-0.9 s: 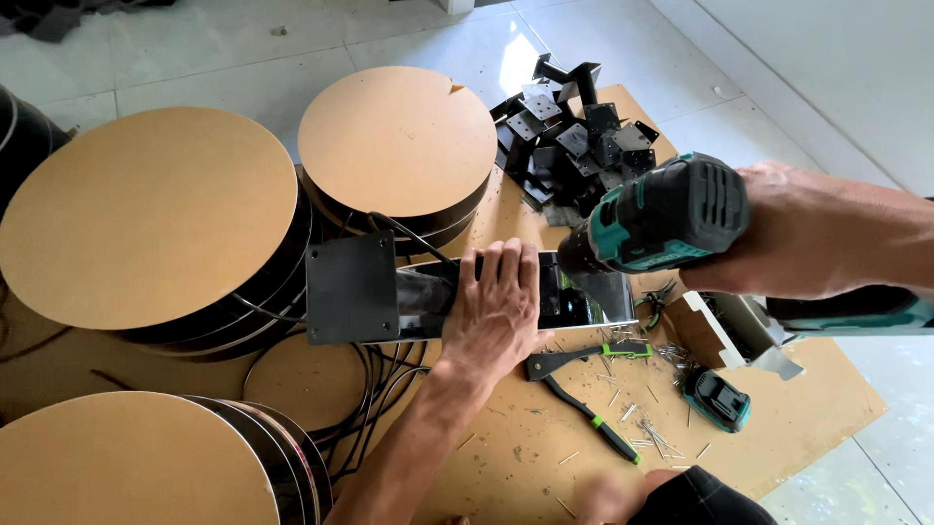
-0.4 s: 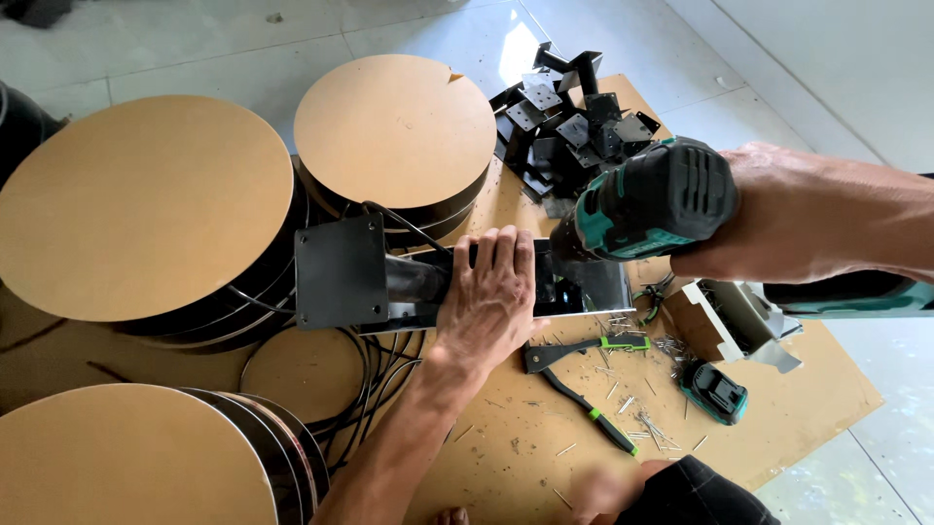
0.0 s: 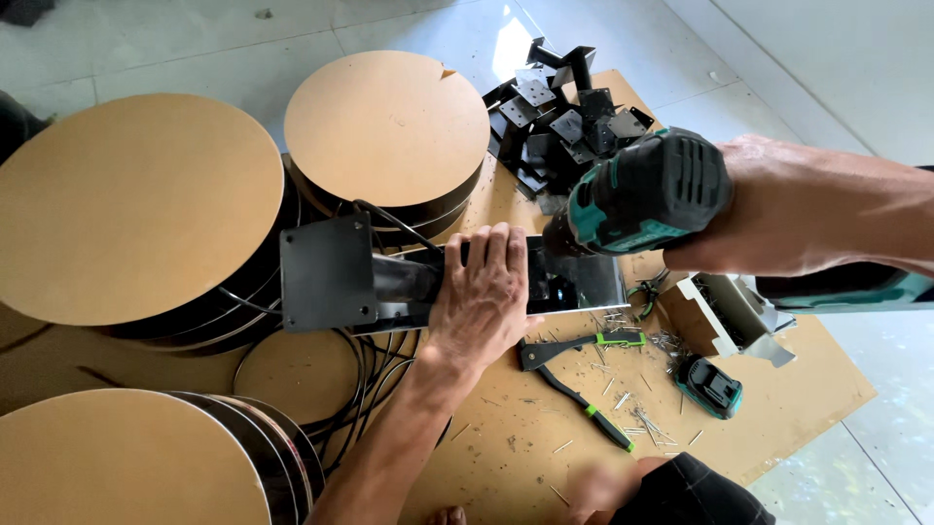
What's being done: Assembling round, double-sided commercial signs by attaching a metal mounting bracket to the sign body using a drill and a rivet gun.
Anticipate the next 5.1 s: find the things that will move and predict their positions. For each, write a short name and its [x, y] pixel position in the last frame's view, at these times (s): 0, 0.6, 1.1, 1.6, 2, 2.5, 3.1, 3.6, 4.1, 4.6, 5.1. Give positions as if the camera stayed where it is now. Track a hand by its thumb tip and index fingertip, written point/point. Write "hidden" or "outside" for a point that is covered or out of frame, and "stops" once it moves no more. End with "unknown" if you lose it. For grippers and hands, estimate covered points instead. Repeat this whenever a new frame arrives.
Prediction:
teal and black cordless drill: [647, 195] [633, 193] [635, 195] [634, 195] [633, 195] [632, 199] [719, 162] [693, 213] [621, 223] [635, 231] [635, 231]
right hand: [672, 262]/[692, 246] [674, 261]/[690, 243] [670, 264]/[683, 242] [668, 263]/[690, 243] [667, 265]/[686, 243] [667, 266]/[676, 243] [733, 250]/[697, 187] [655, 248]/[668, 234] [602, 280]/[610, 261] [631, 296]/[641, 269] [722, 319]/[711, 301]

